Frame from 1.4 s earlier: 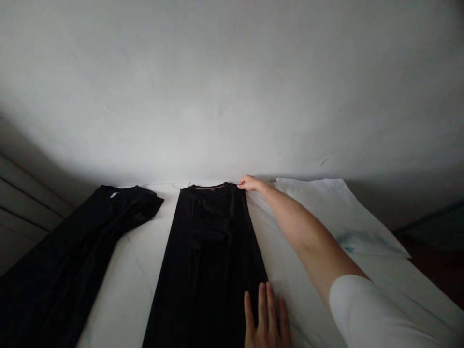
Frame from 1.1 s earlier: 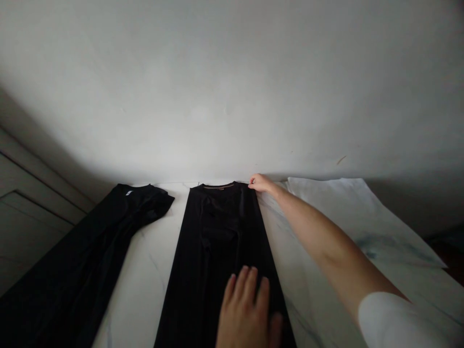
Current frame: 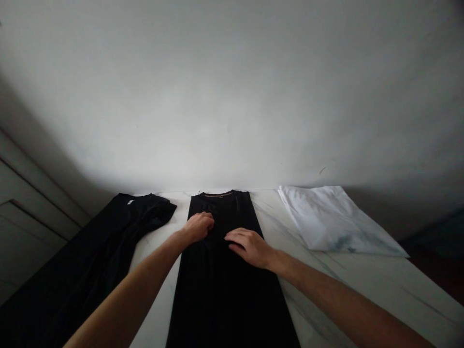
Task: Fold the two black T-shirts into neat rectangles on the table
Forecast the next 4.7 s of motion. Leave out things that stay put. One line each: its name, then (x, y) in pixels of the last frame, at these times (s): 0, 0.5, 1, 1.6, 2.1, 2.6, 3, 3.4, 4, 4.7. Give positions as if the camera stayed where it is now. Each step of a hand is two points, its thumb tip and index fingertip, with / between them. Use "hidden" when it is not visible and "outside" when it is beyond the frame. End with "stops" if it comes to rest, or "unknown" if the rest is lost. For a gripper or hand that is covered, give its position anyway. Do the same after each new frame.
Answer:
black T-shirt with striped inner collar: (228, 290) (227, 272) (227, 273) (224, 276) (224, 281) (225, 307) (223, 326) (226, 318) outside (233, 337)
left hand: (206, 225)/(213, 229) (219, 210)/(218, 209) (208, 205)/(206, 202) (193, 194)/(194, 194) (219, 239)/(223, 222) (215, 262)/(213, 239) (194, 292)/(196, 267) unknown
right hand: (233, 240)/(224, 235) (246, 194)/(246, 193) (251, 193)/(250, 195) (253, 192)/(254, 194) (254, 218)/(254, 212) (260, 249)/(265, 249) (271, 276)/(272, 271) outside outside outside

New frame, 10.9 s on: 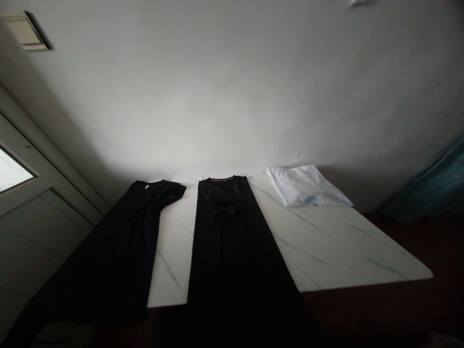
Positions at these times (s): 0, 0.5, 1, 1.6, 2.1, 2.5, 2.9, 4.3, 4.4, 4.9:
black T-shirt with striped inner collar: hidden (232, 222) (226, 208) (225, 209) (225, 208) (226, 210) (226, 207) (225, 203) stops

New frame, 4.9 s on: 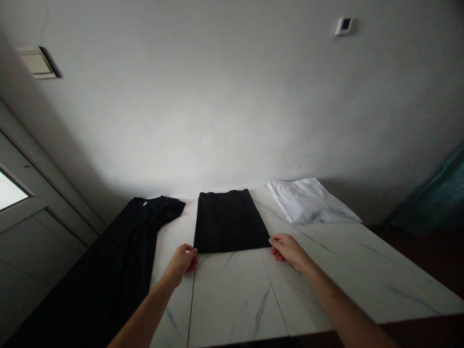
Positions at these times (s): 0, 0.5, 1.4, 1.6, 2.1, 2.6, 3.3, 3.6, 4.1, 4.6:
black T-shirt with striped inner collar: (229, 221) (228, 220) (230, 253) (229, 252) (229, 249) (228, 247) (233, 241) (302, 226) (332, 194) (309, 199)
left hand: (198, 247)/(196, 251) (198, 242)/(195, 247) (198, 210)/(195, 216) (195, 212)/(194, 216) (199, 212)/(194, 216) (203, 214)/(197, 215) (211, 210)/(215, 212) (269, 209)/(276, 213) (293, 179)/(300, 182) (274, 182)/(275, 179)
right hand: (269, 239)/(270, 242) (267, 238)/(268, 244) (248, 205)/(252, 210) (247, 205)/(247, 206) (247, 205)/(251, 204) (242, 209)/(245, 207) (253, 206)/(251, 203) (330, 206)/(324, 203) (348, 171)/(345, 172) (317, 180)/(315, 180)

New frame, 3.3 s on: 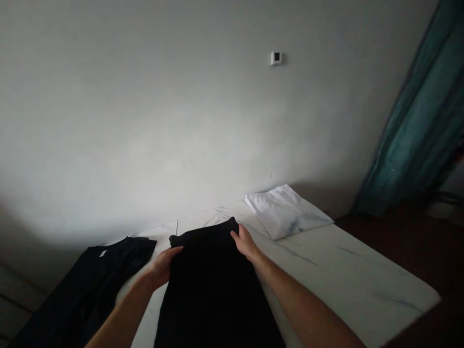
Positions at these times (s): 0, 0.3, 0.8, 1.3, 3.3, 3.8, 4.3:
black T-shirt with striped inner collar: (212, 288) (279, 260) (303, 206) (286, 210) (220, 223) stops
black T-shirt with white neck label: (76, 304) (76, 304) hidden hidden outside outside (195, 325)
left hand: (185, 249)/(189, 251) (243, 241)/(253, 242) (266, 194)/(274, 195) (252, 196)/(252, 193) unknown
right hand: (233, 231)/(231, 226) (304, 220)/(298, 215) (312, 178)/(310, 178) (290, 187)/(289, 187) (142, 260)/(144, 252) (201, 220)/(195, 217) (248, 208)/(242, 200)

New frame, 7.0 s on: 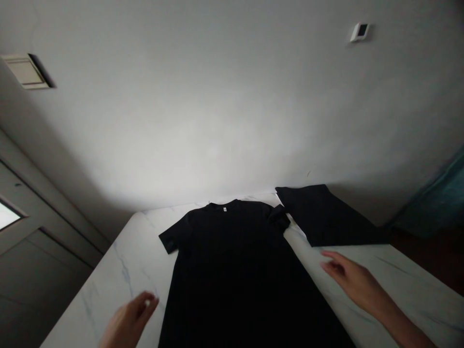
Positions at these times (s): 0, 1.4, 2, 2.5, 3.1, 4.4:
black T-shirt with white neck label: (239, 290) (231, 263) (241, 267) (243, 280) (240, 274) (240, 263)
left hand: (163, 277)/(162, 285) (168, 229)/(168, 225) (223, 218)/(222, 209) (233, 222)/(230, 212) unknown
right hand: (321, 264)/(317, 256) (210, 201)/(209, 203) (292, 202)/(291, 202) (292, 223)/(293, 226) (277, 210)/(284, 210) (294, 227)/(288, 224)

